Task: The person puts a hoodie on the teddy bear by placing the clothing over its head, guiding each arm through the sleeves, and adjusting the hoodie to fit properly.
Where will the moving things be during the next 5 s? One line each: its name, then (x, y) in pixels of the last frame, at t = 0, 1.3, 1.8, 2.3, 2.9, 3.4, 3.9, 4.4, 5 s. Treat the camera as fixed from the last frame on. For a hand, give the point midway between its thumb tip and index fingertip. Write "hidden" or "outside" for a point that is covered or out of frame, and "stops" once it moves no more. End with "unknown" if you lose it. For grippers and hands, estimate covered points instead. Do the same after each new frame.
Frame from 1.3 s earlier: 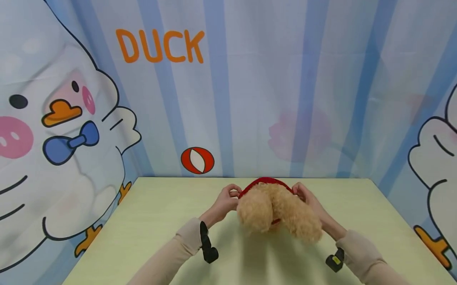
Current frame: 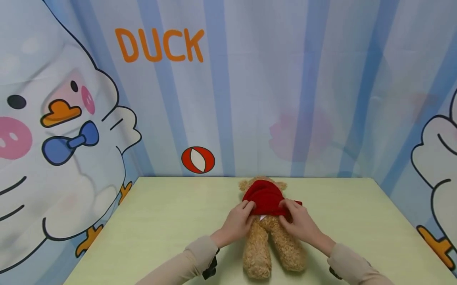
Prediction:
tan teddy bear: (266, 220) (270, 226) (268, 227) (270, 232) (266, 234) (268, 235) (267, 236) (271, 235) (270, 234)
small red hoodie: (265, 199) (272, 212) (268, 215) (268, 219) (268, 223) stops
left hand: (255, 208) (254, 217) (251, 196) (251, 203) (248, 203) (254, 205) (261, 205) (259, 200) (254, 219)

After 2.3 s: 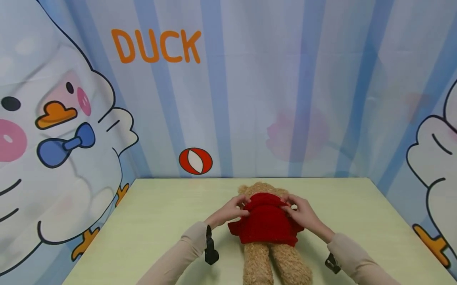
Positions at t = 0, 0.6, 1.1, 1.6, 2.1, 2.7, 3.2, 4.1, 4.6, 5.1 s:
left hand: (249, 204) (246, 204) (251, 206) (259, 206) (257, 201) (252, 219) (264, 227) (254, 224) (239, 230) unknown
right hand: (276, 200) (275, 208) (275, 209) (271, 204) (273, 203) (281, 211) (270, 232) (271, 235) (271, 237) unknown

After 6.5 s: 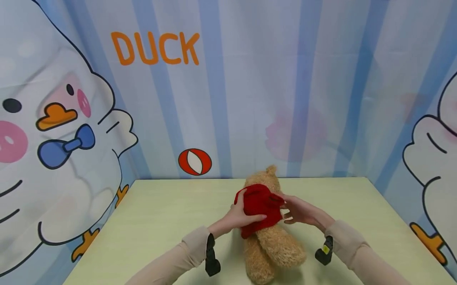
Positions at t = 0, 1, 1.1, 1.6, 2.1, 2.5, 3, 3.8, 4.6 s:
small red hoodie: (260, 207) (259, 217) (261, 217) (265, 212) (264, 216) (262, 218) (265, 219) (270, 221) (272, 223)
right hand: (267, 194) (271, 209) (271, 208) (273, 210) (270, 216) (278, 217) (284, 213) (287, 212) (293, 211)

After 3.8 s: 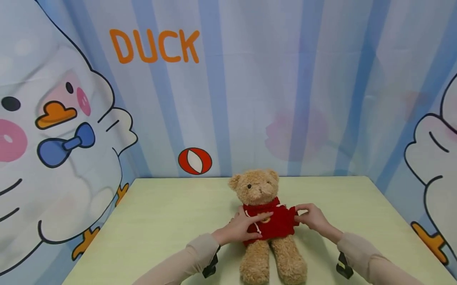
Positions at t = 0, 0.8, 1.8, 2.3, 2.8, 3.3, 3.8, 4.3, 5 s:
left hand: (264, 219) (266, 221) (264, 222) (265, 222) (257, 217) (232, 217) (243, 225) (245, 224) (239, 219)
right hand: (288, 211) (293, 210) (292, 213) (292, 204) (288, 200) (285, 204) stops

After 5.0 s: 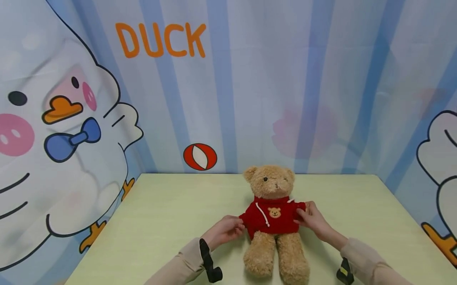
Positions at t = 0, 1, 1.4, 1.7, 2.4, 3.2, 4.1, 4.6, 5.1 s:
left hand: (244, 216) (244, 223) (245, 223) (243, 221) (243, 220) (245, 220) (240, 206) (243, 210) (243, 210)

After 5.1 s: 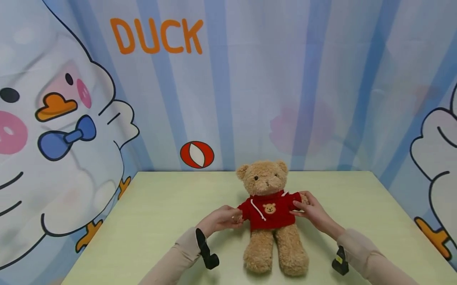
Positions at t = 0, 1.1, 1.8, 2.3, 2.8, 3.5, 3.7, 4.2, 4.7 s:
small red hoodie: (269, 211) (267, 215) (267, 212) (264, 213) (262, 215) (264, 215) (263, 216) (257, 217) (256, 217)
left hand: (240, 208) (236, 207) (236, 206) (242, 204) (255, 223) (241, 206) (238, 209) (238, 211) (235, 209)
right hand: (289, 194) (290, 199) (286, 195) (282, 200) (268, 200) (271, 199) (271, 200) (255, 202) (255, 200)

